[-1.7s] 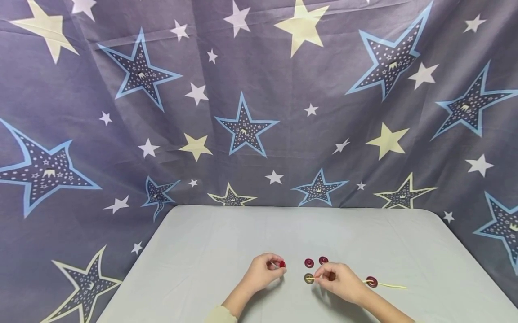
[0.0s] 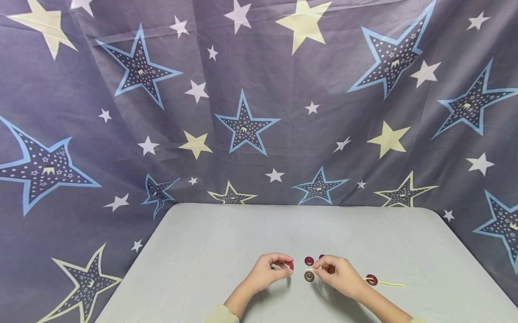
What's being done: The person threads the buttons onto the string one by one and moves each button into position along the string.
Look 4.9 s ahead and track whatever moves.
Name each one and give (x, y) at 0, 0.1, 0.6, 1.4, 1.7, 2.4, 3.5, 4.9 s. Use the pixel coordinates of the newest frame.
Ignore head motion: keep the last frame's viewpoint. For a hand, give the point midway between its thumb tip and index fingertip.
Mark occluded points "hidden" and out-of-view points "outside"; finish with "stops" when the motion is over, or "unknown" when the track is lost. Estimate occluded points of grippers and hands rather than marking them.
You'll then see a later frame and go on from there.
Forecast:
bright red button: (291, 266) (292, 266) (298, 268) (301, 267) (302, 267) stops
left hand: (287, 265) (287, 265) (293, 268) (296, 268) stops

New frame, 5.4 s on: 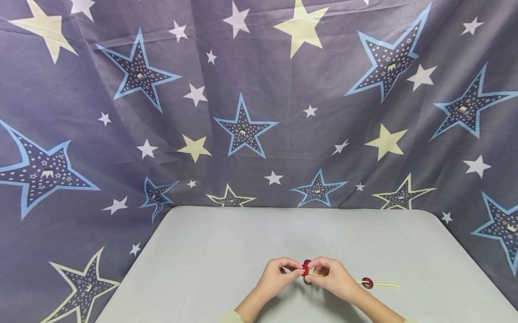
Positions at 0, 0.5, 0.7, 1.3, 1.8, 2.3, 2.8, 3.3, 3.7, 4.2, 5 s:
bright red button: (305, 270) (306, 271) (305, 272) (305, 275) (306, 277) (306, 278) (308, 277) (311, 278) (314, 278) (318, 278) (323, 278)
yellow string: (358, 282) (358, 282) (358, 282) (359, 283) (360, 283) (361, 283) (365, 283) (377, 285) (378, 285) (378, 284) (316, 278)
right hand: (300, 273) (298, 272) (297, 272) (297, 275) (298, 276) (299, 277) (302, 277) (305, 278) (307, 278) (311, 279) (316, 278)

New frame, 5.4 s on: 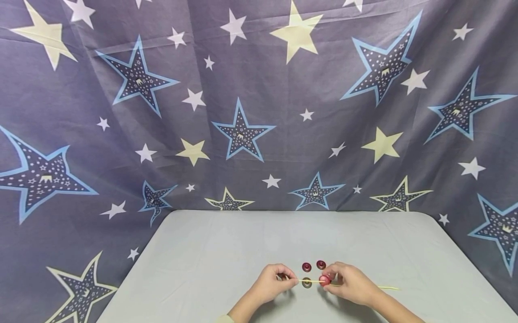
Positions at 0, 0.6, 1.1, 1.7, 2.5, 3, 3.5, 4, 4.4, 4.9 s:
bright red button: (325, 281) (329, 280) (331, 281) (335, 281) (343, 280) (346, 280) (350, 281) (354, 280) stops
yellow string: (317, 281) (323, 281) (324, 282) (328, 281) (335, 281) (337, 281) (340, 281) stops
right hand: (317, 282) (322, 281) (325, 281) (328, 281) (337, 280) (340, 279) (343, 280) (346, 279) stops

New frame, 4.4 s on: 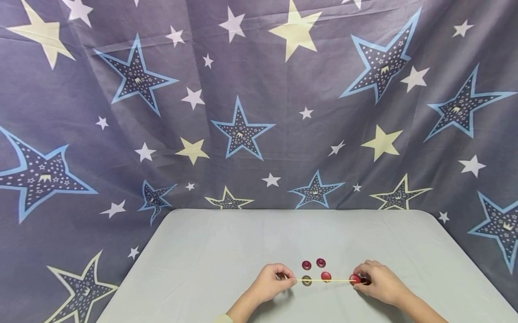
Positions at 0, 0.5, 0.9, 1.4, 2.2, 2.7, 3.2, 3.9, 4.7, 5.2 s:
yellow string: (343, 281) (343, 281) (344, 281) (343, 281) (325, 282) (374, 285) stops
left hand: (290, 280) (290, 280) (291, 280) (291, 279) (296, 275) (298, 274) (299, 274) (299, 277) (302, 282) (302, 282)
right hand: (347, 279) (346, 280) (346, 281) (342, 274) (313, 269) (303, 271) (301, 274) (307, 271) stops

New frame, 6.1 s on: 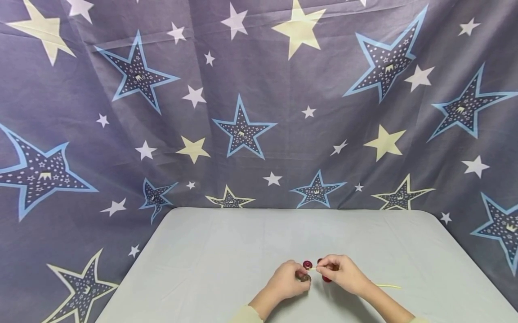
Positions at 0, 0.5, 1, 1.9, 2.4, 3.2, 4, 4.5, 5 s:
brown button: (305, 278) (301, 271) (297, 266) (301, 264) (303, 265) (304, 266) (305, 267) stops
left hand: (302, 279) (298, 272) (294, 265) (296, 263) (299, 265) stops

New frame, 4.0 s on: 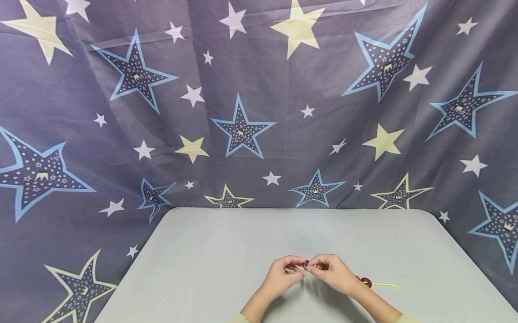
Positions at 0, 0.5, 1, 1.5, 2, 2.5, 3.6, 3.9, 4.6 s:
brown button: (304, 266) (306, 267) (306, 269) (306, 270) (306, 270) (306, 270) (307, 272) (308, 273) (313, 274)

